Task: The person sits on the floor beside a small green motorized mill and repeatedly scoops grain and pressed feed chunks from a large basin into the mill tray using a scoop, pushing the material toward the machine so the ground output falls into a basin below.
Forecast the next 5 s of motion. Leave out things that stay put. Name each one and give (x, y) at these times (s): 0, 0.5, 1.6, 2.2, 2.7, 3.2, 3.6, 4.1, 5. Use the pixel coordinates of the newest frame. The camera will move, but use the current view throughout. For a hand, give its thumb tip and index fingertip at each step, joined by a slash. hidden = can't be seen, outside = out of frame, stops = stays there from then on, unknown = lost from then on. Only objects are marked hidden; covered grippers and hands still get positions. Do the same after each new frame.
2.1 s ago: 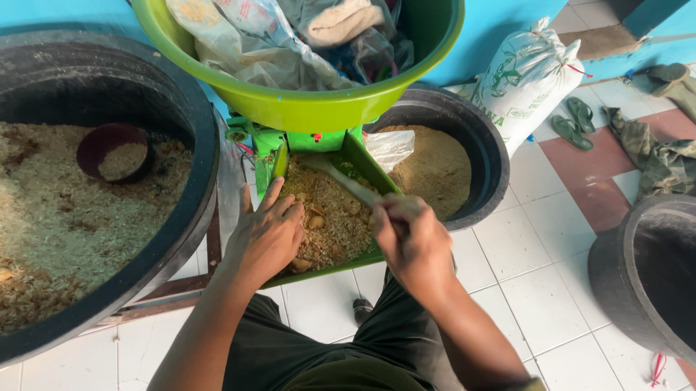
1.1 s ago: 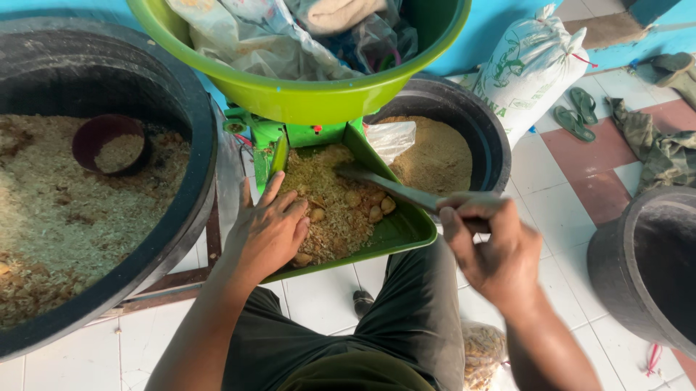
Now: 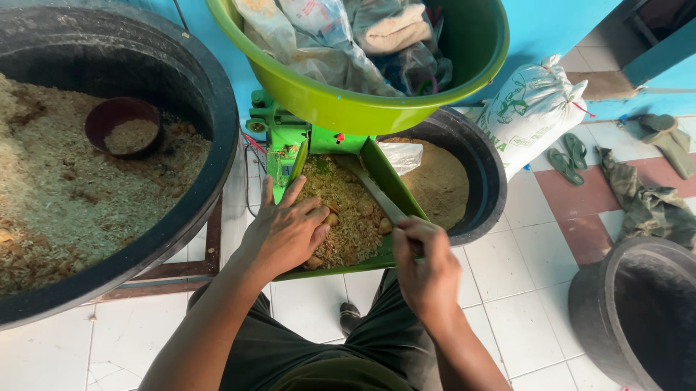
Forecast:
wooden spatula: (383, 201) (373, 211) (425, 219) (384, 197) (380, 207) (378, 216) (378, 211) (367, 203) (376, 205)
right hand: (399, 234)/(413, 233) (390, 245)/(400, 239) (473, 248)/(490, 244) (397, 233)/(409, 228) (415, 249)/(426, 243) (401, 252)/(419, 250) (404, 242)/(422, 240) (398, 244)/(414, 246) (403, 232)/(422, 234)

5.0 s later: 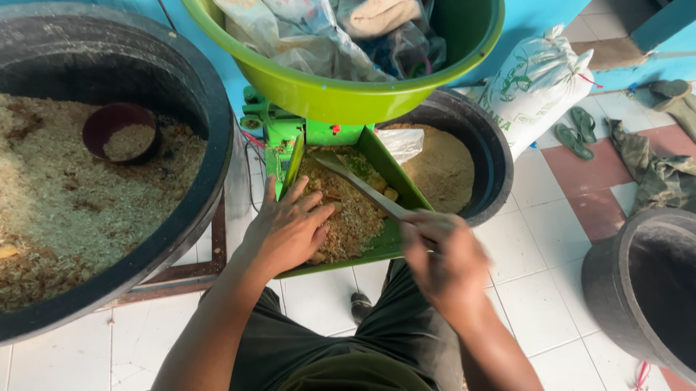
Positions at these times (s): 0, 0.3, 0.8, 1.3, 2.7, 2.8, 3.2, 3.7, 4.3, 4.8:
wooden spatula: (375, 195) (377, 198) (446, 214) (439, 210) (396, 193) (390, 194) (373, 188) (372, 205) (385, 189) (431, 216)
left hand: (322, 229)/(329, 208) (323, 229)/(329, 207) (324, 231)/(333, 208) (327, 229)/(332, 208) (324, 231)/(328, 210) (326, 231)/(330, 209) (327, 227)/(327, 205) (326, 230)/(318, 219) (338, 203)/(319, 185) (337, 201)/(321, 199)
right hand: (406, 222)/(425, 223) (399, 232)/(414, 231) (515, 258)/(529, 246) (484, 246)/(505, 238) (420, 226)/(434, 223) (405, 234)/(419, 227) (389, 224)/(402, 216) (401, 232)/(424, 217) (410, 221)/(428, 215) (480, 247)/(504, 233)

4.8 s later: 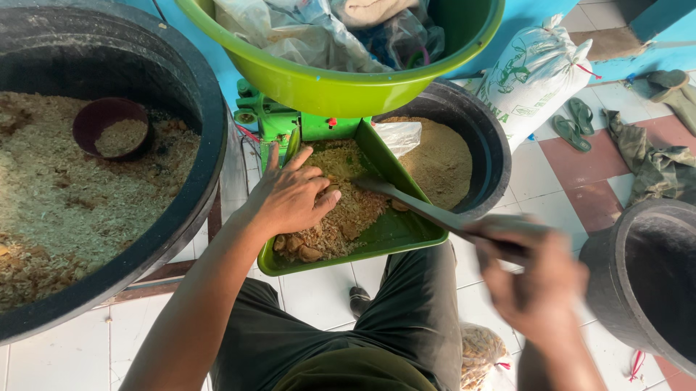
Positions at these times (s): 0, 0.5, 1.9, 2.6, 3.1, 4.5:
wooden spatula: (430, 211) (389, 189) (447, 214) (383, 189) (369, 205) (356, 201)
left hand: (334, 196)/(318, 194) (328, 190)/(310, 186) (325, 181)/(317, 165) (322, 186)/(309, 187) (313, 193)/(300, 208) (312, 190)/(301, 198)
right hand: (479, 241)/(504, 227) (416, 226)/(431, 219) (504, 234)/(533, 227) (404, 226)/(415, 219) (407, 237)/(425, 228) (382, 231)/(400, 224)

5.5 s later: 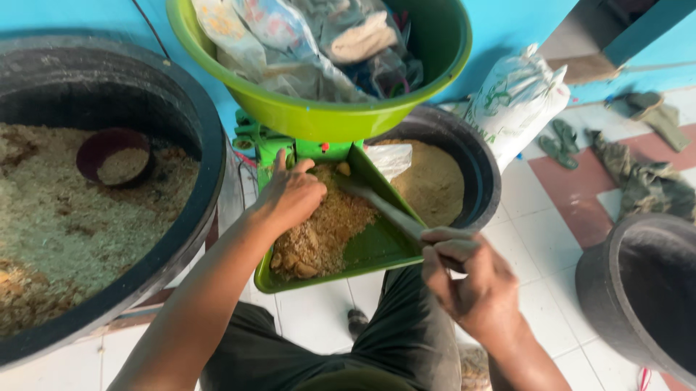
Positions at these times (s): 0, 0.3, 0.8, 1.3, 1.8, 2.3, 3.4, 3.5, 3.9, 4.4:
wooden spatula: (398, 216) (394, 210) (386, 203) (424, 222) (375, 206) (385, 211) (367, 204) (397, 216) (378, 204) (372, 202)
left hand: (308, 194)/(308, 203) (313, 196)/(315, 197) (312, 200)/(313, 200) (309, 187)/(326, 174) (300, 212)/(298, 206) (301, 208)/(295, 209) (303, 213)/(297, 211) (303, 212)/(296, 214) (313, 214)/(307, 214) (302, 235)/(291, 228)
right hand: (421, 241)/(441, 239) (416, 235)/(435, 231) (403, 228)/(418, 225) (467, 258)/(491, 256) (396, 239)/(412, 235) (409, 231)/(431, 228) (388, 235)/(399, 228) (438, 245)/(449, 238) (392, 235)/(404, 227) (396, 232)/(407, 226)

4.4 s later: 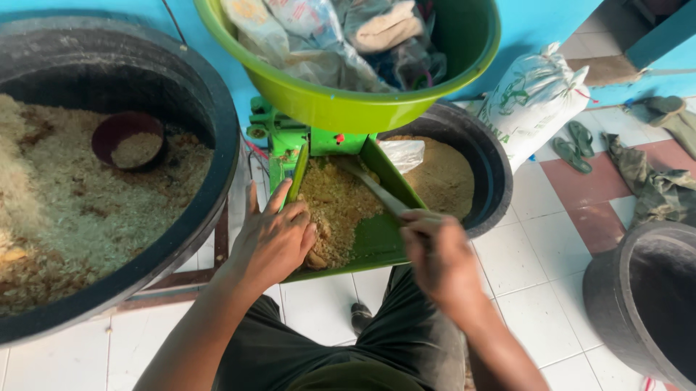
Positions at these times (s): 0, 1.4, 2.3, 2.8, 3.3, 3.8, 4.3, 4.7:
wooden spatula: (386, 198) (404, 231) (400, 203) (412, 210) (378, 195) (451, 235) (395, 202) (396, 212)
left hand: (313, 227)/(301, 219) (298, 205)/(303, 201) (316, 228)/(322, 227) (319, 237)/(322, 233) (324, 238)/(320, 239) stops
right hand: (409, 229)/(421, 223) (439, 270)/(455, 262) (432, 249)/(443, 239) (437, 236)/(455, 232) (389, 226)/(401, 219) (511, 272)/(526, 262) (418, 229)/(434, 225) (430, 245)/(443, 239)

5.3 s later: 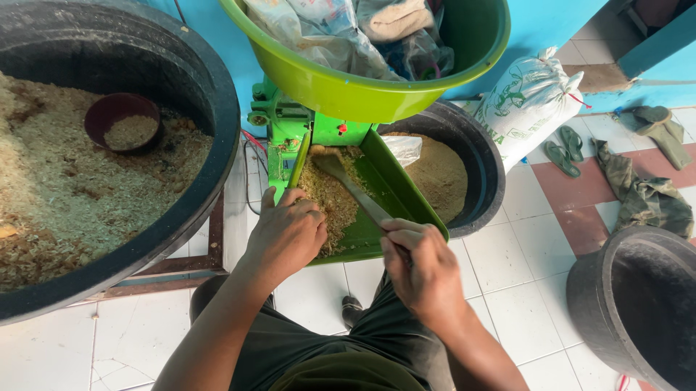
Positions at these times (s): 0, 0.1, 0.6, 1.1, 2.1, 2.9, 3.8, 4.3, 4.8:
wooden spatula: (365, 203) (364, 205) (361, 193) (428, 223) (369, 204) (395, 202) (371, 198) (423, 211) (366, 207)
left hand: (322, 225)/(319, 223) (321, 226)/(314, 225) (320, 230)/(313, 231) (325, 197)/(321, 196) (302, 222)/(306, 218) (306, 179)/(318, 172) (294, 228)/(293, 232) (306, 182)/(304, 194) (310, 224)/(307, 216)
right hand: (390, 244)/(404, 237) (379, 241)/(389, 235) (368, 233)/(375, 226) (469, 253)/(482, 243) (392, 242)/(407, 235) (416, 234)/(426, 228) (396, 233)/(407, 226) (472, 250)/(487, 246) (386, 240)/(401, 235)

